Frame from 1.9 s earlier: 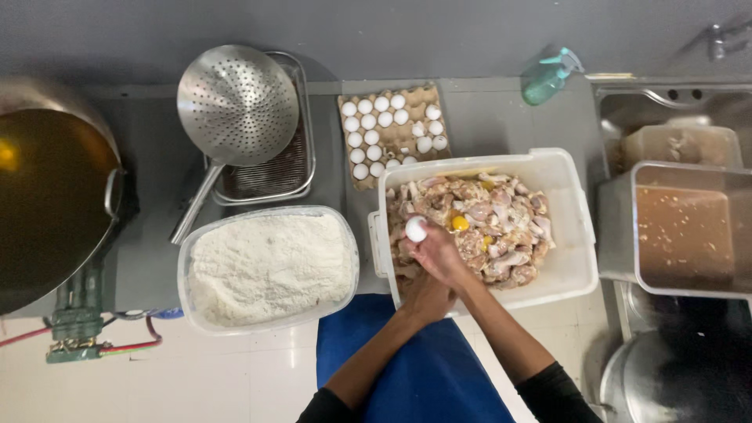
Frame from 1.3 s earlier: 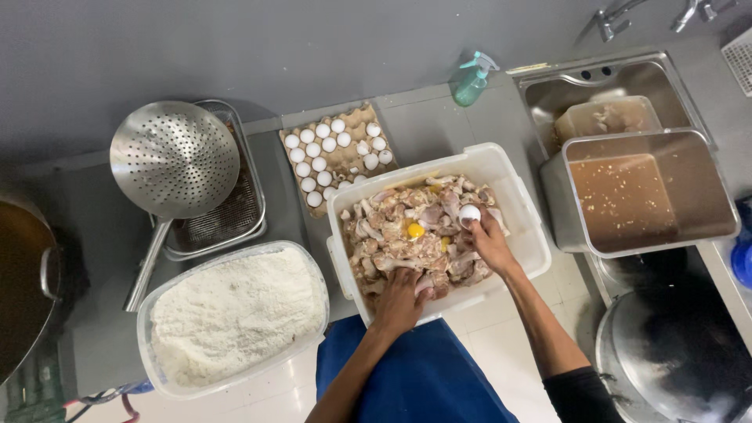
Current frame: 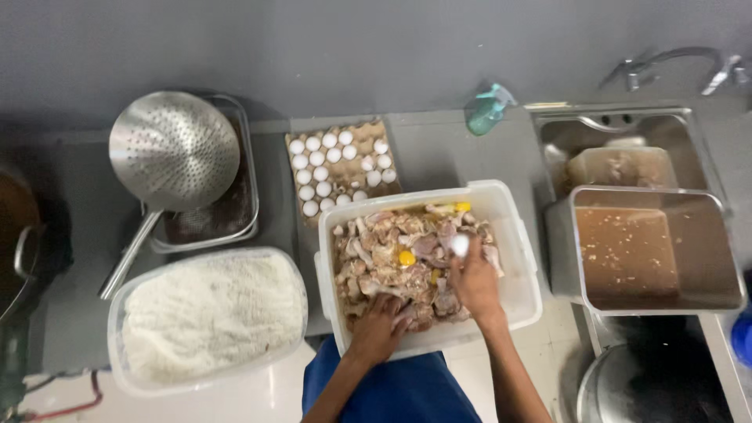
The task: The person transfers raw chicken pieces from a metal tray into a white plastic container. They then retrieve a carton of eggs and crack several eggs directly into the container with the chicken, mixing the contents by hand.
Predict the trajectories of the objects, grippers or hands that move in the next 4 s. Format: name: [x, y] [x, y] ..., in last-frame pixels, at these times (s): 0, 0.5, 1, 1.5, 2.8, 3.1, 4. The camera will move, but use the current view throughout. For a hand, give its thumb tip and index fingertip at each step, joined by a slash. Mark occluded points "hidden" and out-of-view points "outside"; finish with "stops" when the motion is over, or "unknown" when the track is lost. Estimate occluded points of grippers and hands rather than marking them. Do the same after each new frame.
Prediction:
white egg: [458, 244] [433, 171] [391, 156] [358, 145] stops
white egg: [360, 196] [360, 196] [360, 196] hidden [335, 302] [364, 283] [508, 245]
left hand: [407, 314]/[401, 297] [407, 310]/[401, 298] [405, 300]/[394, 303] [403, 299]/[391, 301] [404, 333]/[398, 311] [402, 327]/[395, 314] [401, 331]/[389, 311]
right hand: [448, 243]/[461, 222] [435, 185]/[421, 172] [362, 151]/[357, 141] [349, 194]/[343, 186] [334, 304]/[336, 286] [378, 279]/[361, 269] [505, 249]/[509, 229]

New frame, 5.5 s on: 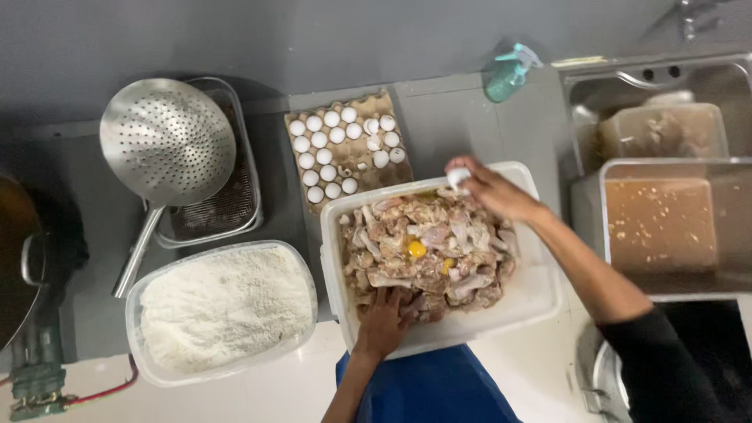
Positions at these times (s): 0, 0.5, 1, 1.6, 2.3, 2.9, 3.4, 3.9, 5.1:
white egg: [458, 177] [376, 110] stops
white egg: [349, 114] [349, 114] [348, 116] [366, 151] [365, 273] [479, 268] [558, 279] [439, 271] [362, 104]
left hand: [414, 312]/[404, 292] [398, 313]/[384, 300] [398, 311]/[383, 303] [411, 320]/[399, 297] [409, 327]/[405, 303] [408, 322]/[399, 297] [407, 323]/[396, 305] [410, 328]/[400, 305] [395, 305]/[382, 294]
right hand: [462, 187]/[451, 176] [381, 122]/[386, 102] [348, 126]/[356, 115] [373, 153]/[363, 139] [361, 278]/[359, 261] [473, 265]/[479, 251] [546, 281]/[586, 252] [433, 266]/[443, 238] [356, 138]/[359, 135]

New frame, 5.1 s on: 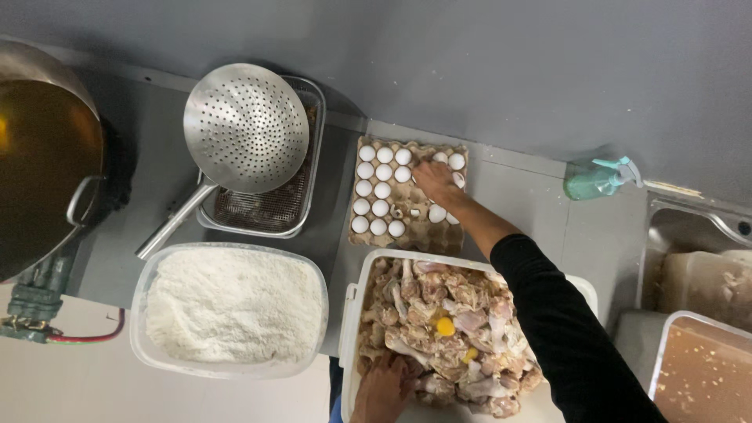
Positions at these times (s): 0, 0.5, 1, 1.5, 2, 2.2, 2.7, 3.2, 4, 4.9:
white egg: [421, 175] [460, 209] [359, 341] [485, 388] [508, 403] [513, 405] outside [488, 370] [447, 207] [444, 211]
white egg: [396, 228] [396, 228] [396, 228] [396, 228] [396, 228] [396, 228] [396, 228] [396, 228] [396, 228] [398, 208]
left hand: [415, 385]/[404, 366] [429, 385]/[420, 356] [424, 401]/[428, 371] [431, 411]/[430, 382] [428, 413]/[427, 385] [429, 413]/[426, 386] [429, 413]/[426, 386] [434, 407]/[429, 378] [423, 386]/[419, 363] [418, 374]/[410, 357]
right hand: [422, 181]/[425, 178] [458, 221]/[454, 199] [347, 348]/[364, 328] [466, 397]/[473, 374] [495, 407]/[506, 394] [500, 408]/[513, 396] outside [489, 380]/[512, 358] [451, 219]/[446, 202] [399, 212]/[390, 193]

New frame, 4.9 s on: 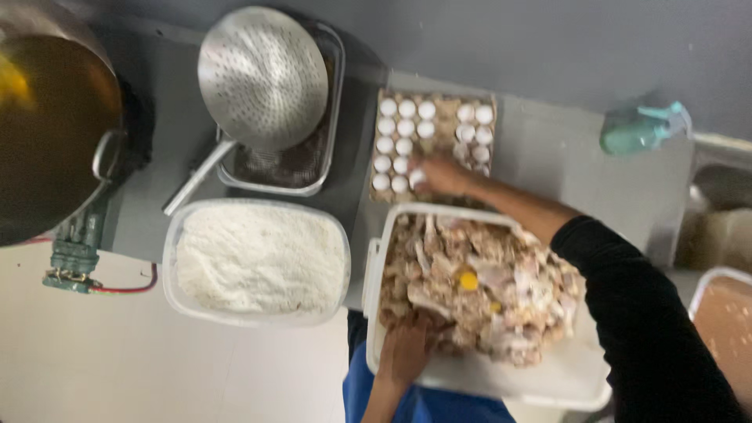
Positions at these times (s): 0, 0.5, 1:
white egg: [417, 180] [419, 289] [446, 324]
left hand: [436, 342]/[428, 326] [446, 359]/[439, 335] [445, 376]/[446, 353]
right hand: [417, 184]/[408, 165] [406, 298]/[416, 273] [435, 335]/[444, 308]

